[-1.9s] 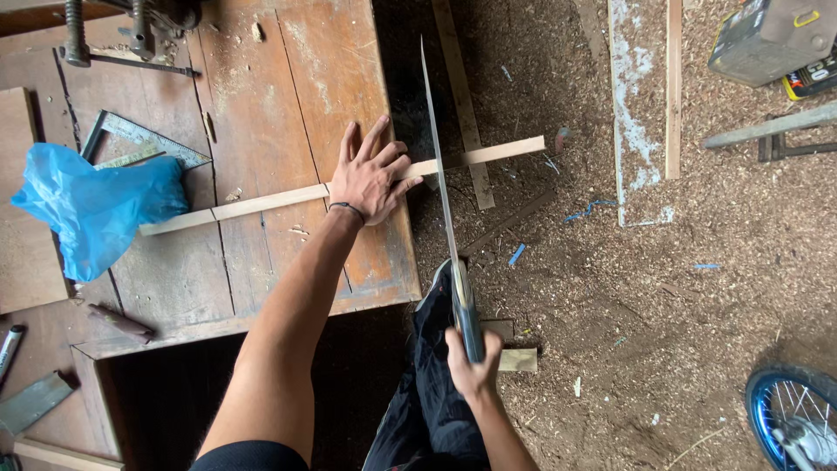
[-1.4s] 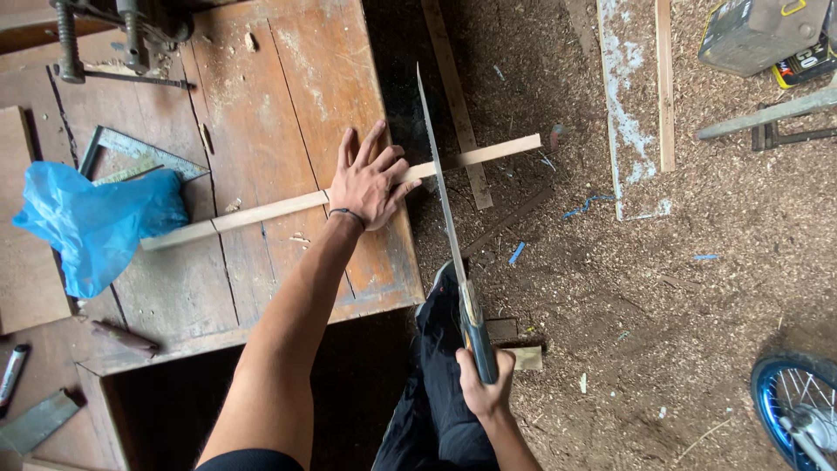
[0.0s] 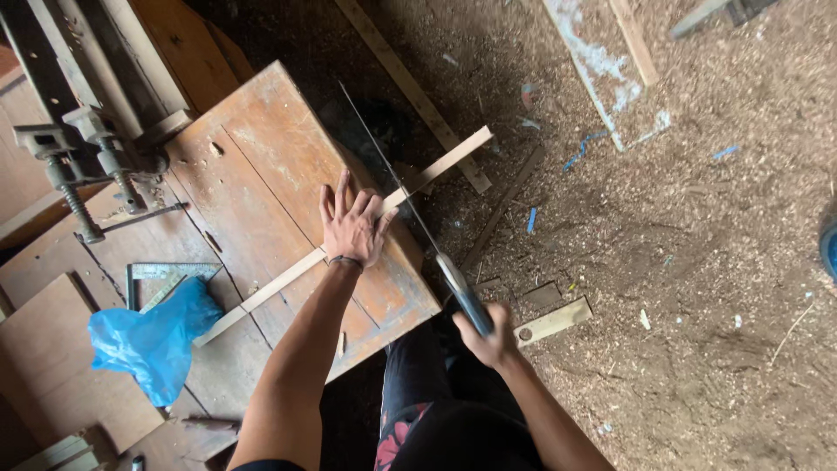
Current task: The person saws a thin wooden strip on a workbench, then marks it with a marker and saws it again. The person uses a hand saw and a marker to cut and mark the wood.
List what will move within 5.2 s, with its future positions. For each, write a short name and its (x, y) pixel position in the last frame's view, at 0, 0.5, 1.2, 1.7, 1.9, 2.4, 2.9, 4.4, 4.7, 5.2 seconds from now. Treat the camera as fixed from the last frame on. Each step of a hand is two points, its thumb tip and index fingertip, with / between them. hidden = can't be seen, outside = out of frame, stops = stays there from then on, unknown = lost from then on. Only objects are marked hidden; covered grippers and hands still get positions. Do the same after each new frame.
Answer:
hand saw with dark handle: (426, 235) (414, 212) (449, 262) (433, 237) (433, 239) (450, 265) (454, 277) (429, 225) (454, 274) (459, 282)
right hand: (458, 316)/(473, 332) (448, 302)/(460, 318) (475, 343)/(488, 361) (459, 316)/(467, 328) (459, 321)/(471, 339) (480, 348)/(491, 369) (478, 347)/(488, 364) (456, 298)/(466, 308) (477, 347)/(476, 357) (485, 352)/(487, 359)

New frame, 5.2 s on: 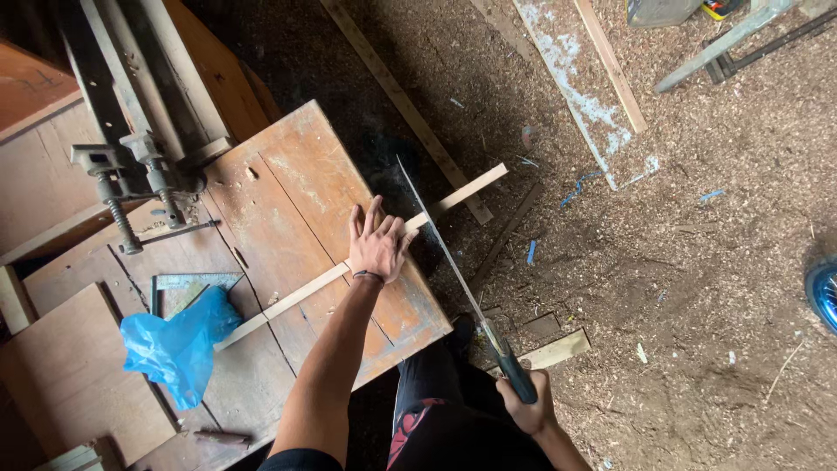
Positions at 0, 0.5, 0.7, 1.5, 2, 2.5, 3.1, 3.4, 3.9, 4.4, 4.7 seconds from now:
hand saw with dark handle: (472, 301) (471, 294) (431, 216) (471, 295) (474, 301) (473, 299) (448, 250) (474, 297) (488, 309) (474, 282) (451, 236)
right hand: (497, 370)/(499, 376) (493, 371)/(503, 389) (453, 294)/(459, 305) (496, 365)/(508, 386) (498, 374)/(501, 387) (496, 372)/(506, 388) (472, 325)/(482, 338) (497, 372)/(496, 375) (521, 391)/(528, 408) (498, 368)/(507, 378) (475, 314)/(483, 321)

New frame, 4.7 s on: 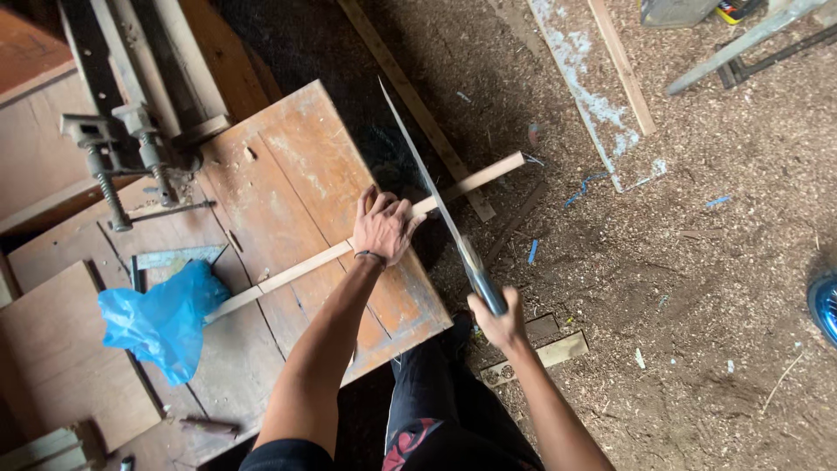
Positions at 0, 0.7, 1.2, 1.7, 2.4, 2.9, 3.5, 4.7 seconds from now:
hand saw with dark handle: (452, 225) (464, 261) (457, 226) (450, 220) (475, 279) (466, 261) (475, 285) (480, 280)
right hand: (474, 305)/(482, 312) (482, 334)/(491, 345) (477, 307)/(481, 311) (470, 299)/(477, 306) (498, 355)/(504, 370) (487, 341)/(496, 351) (491, 354)/(497, 368) (505, 356)/(515, 370)

